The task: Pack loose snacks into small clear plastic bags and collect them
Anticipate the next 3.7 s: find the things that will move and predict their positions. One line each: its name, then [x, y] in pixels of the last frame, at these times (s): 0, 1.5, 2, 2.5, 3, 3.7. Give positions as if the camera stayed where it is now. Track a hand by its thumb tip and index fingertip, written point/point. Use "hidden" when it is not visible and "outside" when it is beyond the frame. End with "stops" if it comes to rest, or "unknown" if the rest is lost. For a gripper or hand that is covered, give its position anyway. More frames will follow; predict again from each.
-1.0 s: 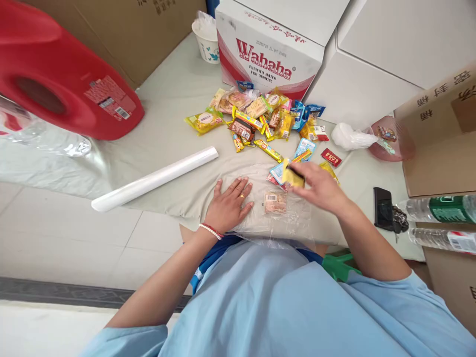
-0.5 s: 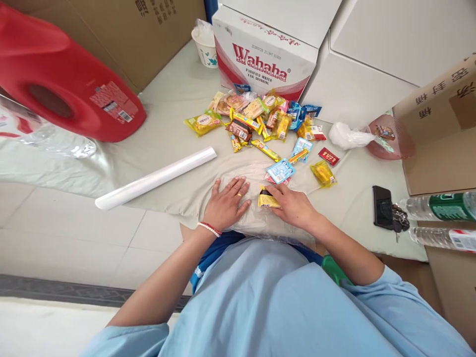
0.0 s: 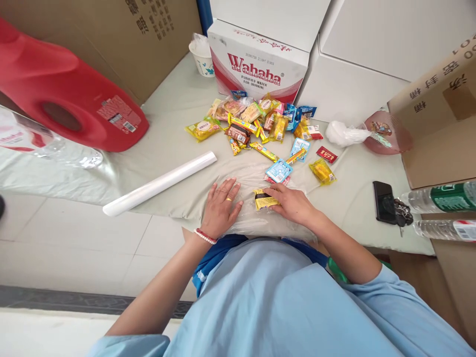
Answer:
yellow and black snack packet: [266, 199] [276, 192] [272, 199] [271, 202] [270, 201] [276, 204]
clear plastic wrap: [269, 212] [288, 194] [284, 195] [278, 199] [263, 196] [274, 193]
light blue snack packet: [279, 171] [282, 170] [285, 172] [306, 170] stops
left hand: [240, 202]/[243, 183] [268, 196]/[272, 189] [266, 189]/[271, 191] [268, 187]/[272, 192] [215, 170]/[213, 173] [272, 203]/[274, 201]
right hand: [272, 207]/[262, 190] [282, 163]/[285, 159] [288, 160]/[287, 160] [272, 193]/[272, 193] [273, 192]/[273, 195] [278, 174]/[278, 165]

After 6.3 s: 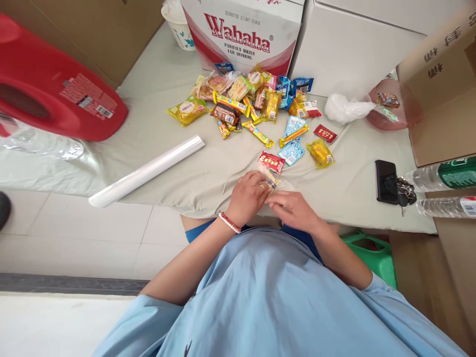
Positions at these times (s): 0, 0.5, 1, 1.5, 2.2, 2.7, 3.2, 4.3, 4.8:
yellow and black snack packet: [271, 180] [271, 181] [266, 179] [265, 178] [266, 182] [259, 185] [274, 187] hidden hidden
clear plastic wrap: [275, 183] [280, 192] [267, 180] [264, 176] [266, 181] [259, 185] [273, 184] hidden hidden
left hand: [270, 189]/[269, 192] [270, 189]/[275, 183] [268, 187]/[264, 171] [270, 195]/[275, 192] [267, 187]/[266, 193] [257, 187]/[253, 193] [280, 196]/[275, 183] unknown
right hand: [272, 200]/[264, 201] [288, 190]/[287, 191] [270, 174]/[269, 176] [269, 173]/[266, 174] [272, 172]/[268, 172] [264, 178]/[257, 180] [281, 186]/[278, 187] [411, 99]/[411, 104] [402, 87]/[395, 91]

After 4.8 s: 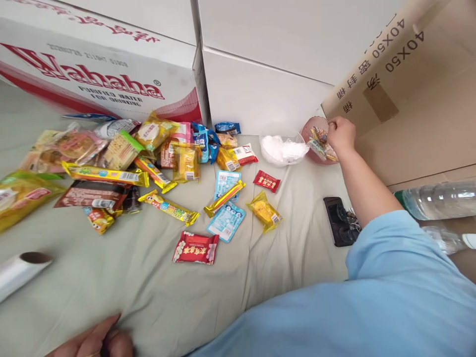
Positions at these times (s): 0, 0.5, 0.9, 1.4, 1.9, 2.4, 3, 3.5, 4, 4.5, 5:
clear plastic wrap: hidden hidden [299, 144] [217, 319] outside outside outside outside outside outside outside
right hand: [329, 126]/[325, 127] [307, 140]/[302, 140] [307, 144]/[312, 143] [217, 343]/[229, 309] outside outside/[228, 348] outside/[239, 347] outside/[234, 341] outside/[213, 350] outside/[233, 333] [229, 341]/[238, 315]

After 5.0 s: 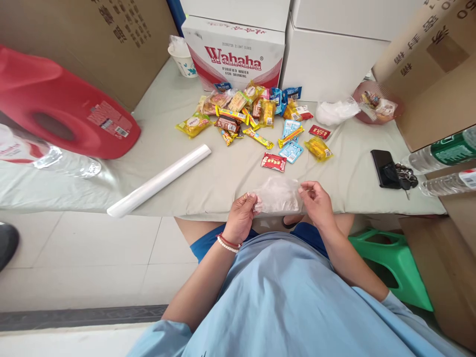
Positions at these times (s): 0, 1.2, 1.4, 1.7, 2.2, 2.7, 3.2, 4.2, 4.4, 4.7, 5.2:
clear plastic wrap: [277, 196] [260, 181] [261, 176] [267, 179] [267, 187] [274, 178] [268, 185] [267, 180] [264, 182] stops
left hand: [259, 193]/[257, 203] [225, 179]/[223, 195] [227, 173]/[223, 176] [271, 190]/[265, 175] [269, 175]/[267, 183] [260, 174]/[262, 181] [228, 167]/[228, 172] [247, 193]/[243, 172] [251, 200]/[245, 173] [254, 204]/[246, 173] [233, 192]/[243, 172]
right hand: [300, 189]/[302, 188] [307, 185]/[310, 186] [304, 184]/[306, 186] [300, 179]/[302, 181] [287, 186]/[288, 190] [288, 176]/[293, 179] [305, 162]/[311, 164] [304, 190]/[306, 176] [318, 183]/[317, 176] [278, 157]/[272, 156] [246, 224]/[234, 215]

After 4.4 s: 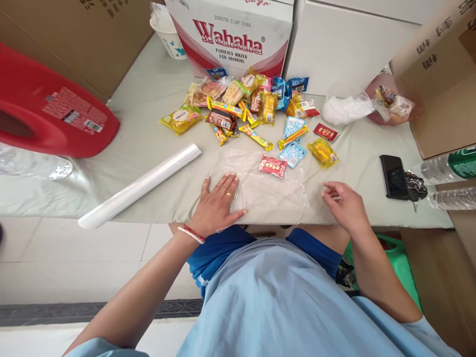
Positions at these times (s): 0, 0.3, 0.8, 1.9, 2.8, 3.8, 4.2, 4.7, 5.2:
light blue snack packet: [294, 128] [294, 128] [294, 128] [294, 128] hidden [295, 123] [298, 122] [267, 170] [251, 186]
yellow wrapped cake: [268, 107] [268, 107] [268, 107] [268, 107] [266, 102] [255, 185] stops
left hand: [246, 209]/[240, 179] [248, 213]/[241, 179] [226, 200]/[238, 178] [236, 192]/[231, 179] [231, 203]/[228, 180] [235, 206]/[229, 178] [231, 212]/[230, 184] [229, 216]/[229, 190] [230, 216]/[229, 190]
right hand: [320, 194]/[320, 185] [277, 165]/[271, 163] [239, 238]/[226, 227] [274, 270]/[272, 274] [262, 115]/[273, 94] [294, 128]/[295, 117] [290, 135]/[301, 110] [272, 159]/[276, 156] [250, 199]/[243, 173]

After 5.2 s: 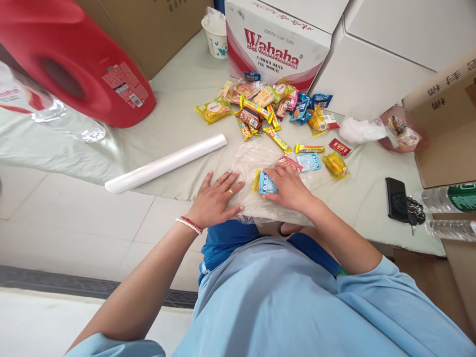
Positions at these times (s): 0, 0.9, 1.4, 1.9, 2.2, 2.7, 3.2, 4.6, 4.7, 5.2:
clear plastic wrap: [266, 183] [266, 183] [265, 184] [269, 179] [270, 176] [274, 175] [271, 175] [265, 182] [264, 181] [280, 183]
light blue snack packet: [268, 182] [271, 184] [275, 184] [275, 184] [275, 184] [280, 181] [279, 183] [272, 183] stops
yellow wrapped cake: [257, 181] [257, 181] [257, 181] [257, 181] [257, 181] [280, 191] [281, 194] [264, 192] [264, 193] hidden
left hand: [244, 206]/[246, 183] [244, 207]/[246, 182] [228, 213]/[244, 194] [238, 188]/[238, 187] [237, 166]/[234, 167] [272, 185]/[277, 182] [273, 188]/[277, 187] [261, 180]/[255, 172] [256, 181]/[250, 179] [275, 191]/[278, 182]
right hand: [265, 194]/[263, 170] [269, 193]/[263, 170] [277, 217]/[278, 177] [302, 199]/[296, 197] [302, 183]/[306, 191] [305, 182]/[305, 186] [276, 159]/[279, 158] [275, 196]/[267, 191] [279, 197]/[271, 187] [285, 200]/[279, 185]

